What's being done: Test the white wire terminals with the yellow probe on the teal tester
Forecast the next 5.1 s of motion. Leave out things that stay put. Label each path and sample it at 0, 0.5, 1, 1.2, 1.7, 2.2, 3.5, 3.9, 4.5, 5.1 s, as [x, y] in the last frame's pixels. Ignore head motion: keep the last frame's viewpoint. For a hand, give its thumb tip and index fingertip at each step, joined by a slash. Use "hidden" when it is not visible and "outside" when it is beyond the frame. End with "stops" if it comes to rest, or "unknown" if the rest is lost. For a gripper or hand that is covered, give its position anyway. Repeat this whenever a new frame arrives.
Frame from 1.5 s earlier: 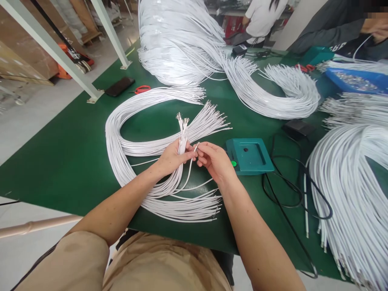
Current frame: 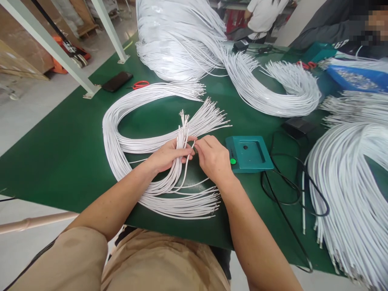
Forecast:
left hand: [194, 151]/[196, 140] [196, 155]/[195, 143] [196, 158]/[196, 146] [197, 158]/[196, 147] [192, 153]/[192, 145] [194, 154]/[193, 147] [198, 153]/[190, 149] [198, 148]/[188, 146] stops
right hand: [199, 145]/[195, 150] [216, 150]/[211, 153] [216, 149]/[211, 153] [222, 141]/[222, 137] [182, 163]/[184, 168] [197, 147]/[196, 154] [197, 140]/[199, 145] [196, 141]/[195, 137] [197, 141]/[197, 144] [204, 136]/[199, 142]

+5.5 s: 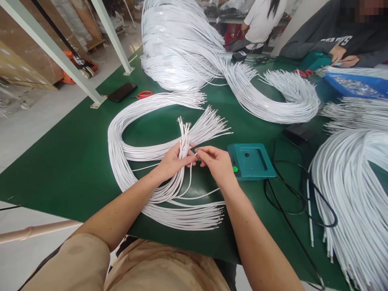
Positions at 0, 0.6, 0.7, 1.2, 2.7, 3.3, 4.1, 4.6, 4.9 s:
right hand: [197, 151]/[196, 153] [206, 147]/[202, 153] [207, 145]/[201, 151] [197, 149]/[198, 155] [205, 150]/[201, 153] [202, 152]/[200, 156] [204, 151]/[200, 156] [200, 153]/[198, 157] [213, 154]/[210, 157]

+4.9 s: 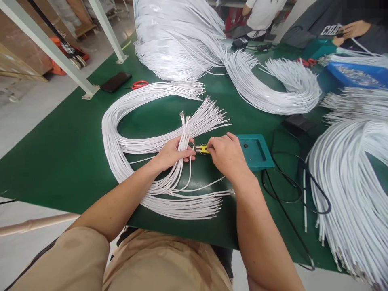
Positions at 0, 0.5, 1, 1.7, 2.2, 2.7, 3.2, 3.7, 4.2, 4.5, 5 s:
left hand: [196, 152]/[193, 142] [196, 154]/[194, 144] [195, 155]/[193, 145] [192, 143]/[190, 148] [192, 149]/[192, 142] [198, 152]/[191, 147] [198, 153]/[188, 147] [198, 153]/[190, 147] [198, 154]/[190, 149] [197, 153]/[190, 150] [196, 150]/[195, 135]
right hand: [211, 146]/[208, 148] [216, 148]/[210, 149] [227, 139]/[229, 130] [180, 177]/[181, 179] [190, 164]/[192, 175] [197, 140]/[198, 148] [197, 142]/[199, 147] [196, 141]/[199, 147] [201, 132]/[197, 144] [200, 136]/[198, 147] [197, 140]/[196, 142]

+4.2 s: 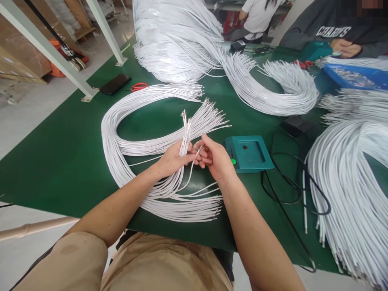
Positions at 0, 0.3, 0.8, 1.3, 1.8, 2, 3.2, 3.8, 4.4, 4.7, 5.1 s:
left hand: [197, 156]/[189, 151] [197, 155]/[189, 152] [196, 152]/[195, 137] [195, 152]/[196, 142] [196, 155]/[195, 144] [197, 157]/[196, 146] [192, 153]/[192, 145] [195, 156]/[191, 152] [194, 152]/[187, 151] stops
right hand: [201, 134]/[197, 146] [200, 138]/[197, 149] [197, 142]/[195, 144] [201, 147]/[200, 147] [215, 151]/[208, 153] [215, 151]/[210, 154] [181, 186]/[185, 193] [194, 145]/[197, 150] [196, 142]/[197, 147] [202, 136]/[195, 145] [200, 139]/[195, 148]

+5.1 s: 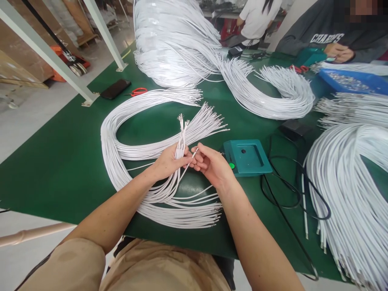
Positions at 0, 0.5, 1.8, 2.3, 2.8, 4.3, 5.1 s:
left hand: [194, 159]/[186, 155] [194, 157]/[196, 143] [194, 162]/[195, 151] [191, 158]/[190, 148] [190, 158]/[191, 149] [194, 157]/[187, 153] [195, 156]/[190, 150]
right hand: [198, 143]/[194, 152] [196, 148]/[194, 153] [210, 152]/[207, 149] [204, 151]/[203, 149] [186, 171]/[189, 181] [197, 147]/[196, 154] [199, 143]/[195, 151]

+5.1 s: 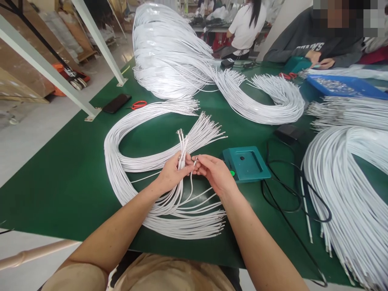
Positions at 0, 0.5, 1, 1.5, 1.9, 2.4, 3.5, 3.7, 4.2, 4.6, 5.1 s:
bunch of white wires: [179, 179] [179, 178] [180, 178] [181, 180] [178, 178] [176, 179] [189, 196] [192, 201] [193, 199] [186, 193] [178, 178]
left hand: [195, 166]/[190, 160] [195, 165]/[195, 157] [197, 168]/[194, 158] [198, 170]/[195, 161] [193, 168]/[191, 157] [191, 169]/[189, 161] [207, 191]/[203, 186] [210, 200]/[206, 196] [215, 200]/[206, 196] [208, 187]/[197, 183] [196, 169]/[192, 155]
right hand: [199, 154]/[195, 161] [196, 162]/[195, 167] [214, 163]/[211, 166] [213, 161]/[211, 160] [218, 156]/[218, 147] [185, 207]/[181, 207] [236, 199]/[226, 197] [234, 200]/[227, 203] [231, 192]/[224, 195] [244, 164]/[233, 162] [205, 154]/[197, 155]

